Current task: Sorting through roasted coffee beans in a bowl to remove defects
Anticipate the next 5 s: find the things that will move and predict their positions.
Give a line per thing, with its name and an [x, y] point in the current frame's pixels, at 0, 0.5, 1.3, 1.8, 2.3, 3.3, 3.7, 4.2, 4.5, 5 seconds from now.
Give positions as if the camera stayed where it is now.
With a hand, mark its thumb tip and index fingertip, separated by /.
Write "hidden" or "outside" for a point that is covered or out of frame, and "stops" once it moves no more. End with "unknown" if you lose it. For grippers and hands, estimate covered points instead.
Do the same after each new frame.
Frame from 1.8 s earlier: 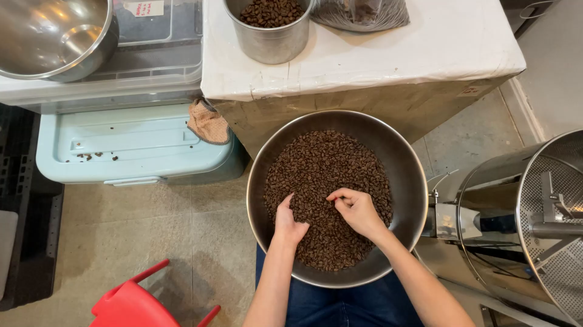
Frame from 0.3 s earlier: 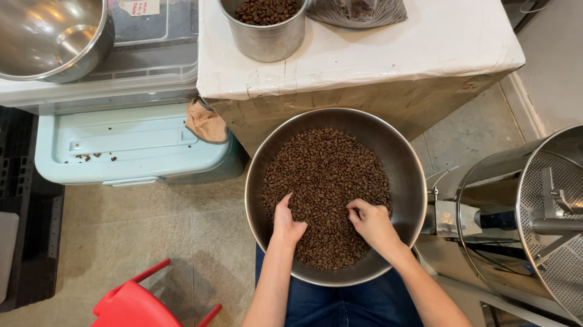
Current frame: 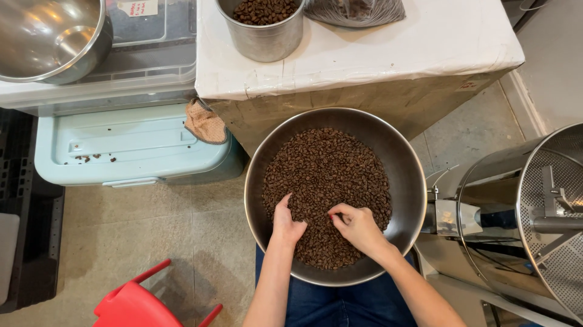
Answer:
small bunch of defective roasted coffee beans: [338, 216] [328, 217] [340, 208] [333, 213] [324, 215] [319, 132] hidden hidden hidden hidden
left hand: [301, 194]/[308, 187] [300, 193]/[307, 186] [301, 193]/[308, 187] [301, 192]/[308, 187] [300, 192]/[307, 187] [301, 193]/[308, 189] [303, 196]/[304, 189] [285, 194]/[269, 182] [273, 168]/[271, 174] [274, 165]/[272, 168]
right hand: [337, 218]/[329, 216] [327, 218]/[321, 214] [336, 209]/[332, 208] [332, 215]/[326, 213] [323, 215]/[318, 213] [311, 135]/[301, 129] outside [336, 127]/[329, 127] [342, 168]/[345, 157] [312, 167]/[305, 166]

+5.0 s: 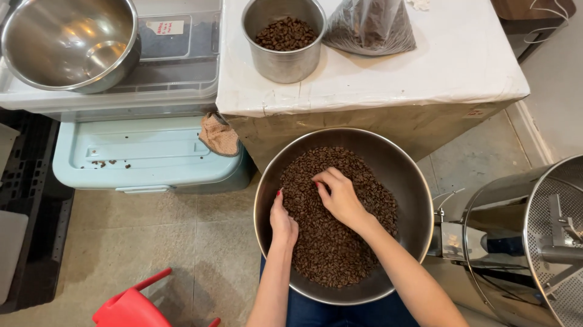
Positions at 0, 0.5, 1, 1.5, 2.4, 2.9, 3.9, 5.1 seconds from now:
left hand: [284, 179]/[280, 182] [280, 188]/[287, 180] [278, 187]/[287, 179] [279, 188]/[289, 178] [281, 189]/[291, 180] [281, 189]/[292, 181] [278, 189]/[281, 187] [279, 191]/[282, 190]
right hand: [320, 183]/[313, 182] [309, 181]/[307, 181] [305, 183]/[297, 180] [328, 172]/[320, 176] [304, 200]/[298, 197] [316, 197]/[310, 199] [330, 163]/[327, 165] [332, 187]/[328, 183]

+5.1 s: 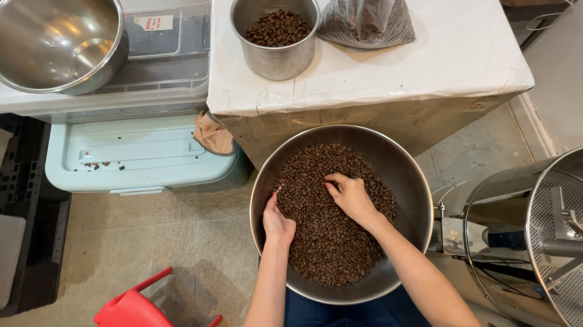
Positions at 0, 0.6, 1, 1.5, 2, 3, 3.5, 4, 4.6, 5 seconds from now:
right hand: [330, 185]/[325, 181] [317, 226]/[313, 218] [325, 190]/[319, 186] [326, 187]/[324, 184] [316, 187]/[311, 181] [333, 187]/[324, 193] [321, 200]/[314, 200] [315, 197]/[313, 197] [346, 199]/[337, 202] [333, 208]/[325, 205]

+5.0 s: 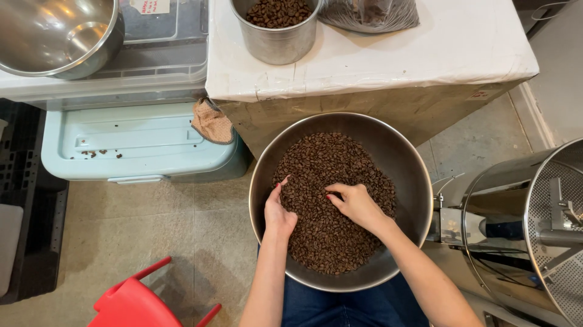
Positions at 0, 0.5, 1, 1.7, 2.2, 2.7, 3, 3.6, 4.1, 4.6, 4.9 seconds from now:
left hand: [279, 183]/[290, 175] [283, 183]/[295, 174] [290, 192]/[283, 194] [296, 181]/[286, 192] [296, 184]/[289, 193] [299, 183]/[289, 197] [308, 186]/[294, 198] [311, 188]/[295, 202] [309, 189]/[294, 201] [308, 189]/[294, 200] [301, 197]/[297, 200]
right hand: [334, 197]/[326, 193] [351, 185]/[345, 190] [349, 208]/[340, 206] [338, 224]/[331, 220] [364, 209]/[356, 214] [351, 224]/[344, 222] [356, 221]/[355, 225] [324, 240]/[317, 236] [318, 238]/[315, 234] [336, 220]/[328, 225] [318, 221]/[310, 219]

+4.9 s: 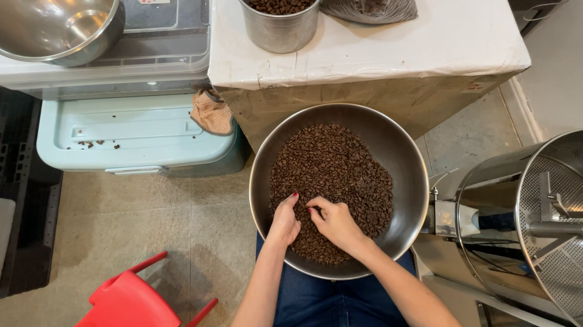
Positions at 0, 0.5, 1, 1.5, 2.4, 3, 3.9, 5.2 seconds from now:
left hand: [299, 186]/[295, 189] [299, 184]/[296, 186] [302, 175]/[292, 183] [302, 174]/[291, 183] [295, 173]/[286, 185] [292, 170]/[287, 180] [295, 172]/[288, 186] [293, 176]/[287, 188]
right hand: [315, 210]/[307, 208] [309, 212]/[306, 209] [345, 198]/[336, 206] [331, 179]/[325, 178] [328, 177]/[322, 178] [325, 192]/[315, 192] [335, 194]/[326, 205] [317, 207]/[315, 211]

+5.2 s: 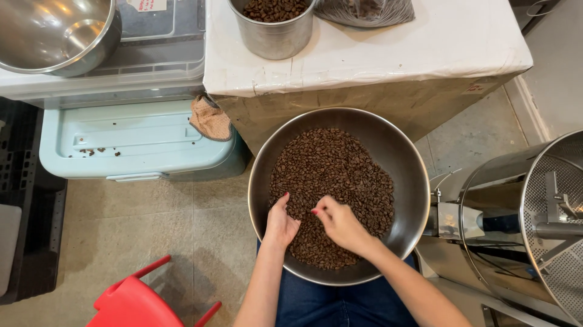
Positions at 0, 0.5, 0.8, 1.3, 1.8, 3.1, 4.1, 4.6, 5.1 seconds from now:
right hand: [318, 212]/[315, 215] [325, 188]/[318, 187] [322, 187]/[320, 185] [321, 188]/[316, 185] [319, 187]/[317, 183] [333, 176]/[325, 185] [318, 173]/[316, 172] [312, 172]/[305, 171] [309, 172]/[307, 172]

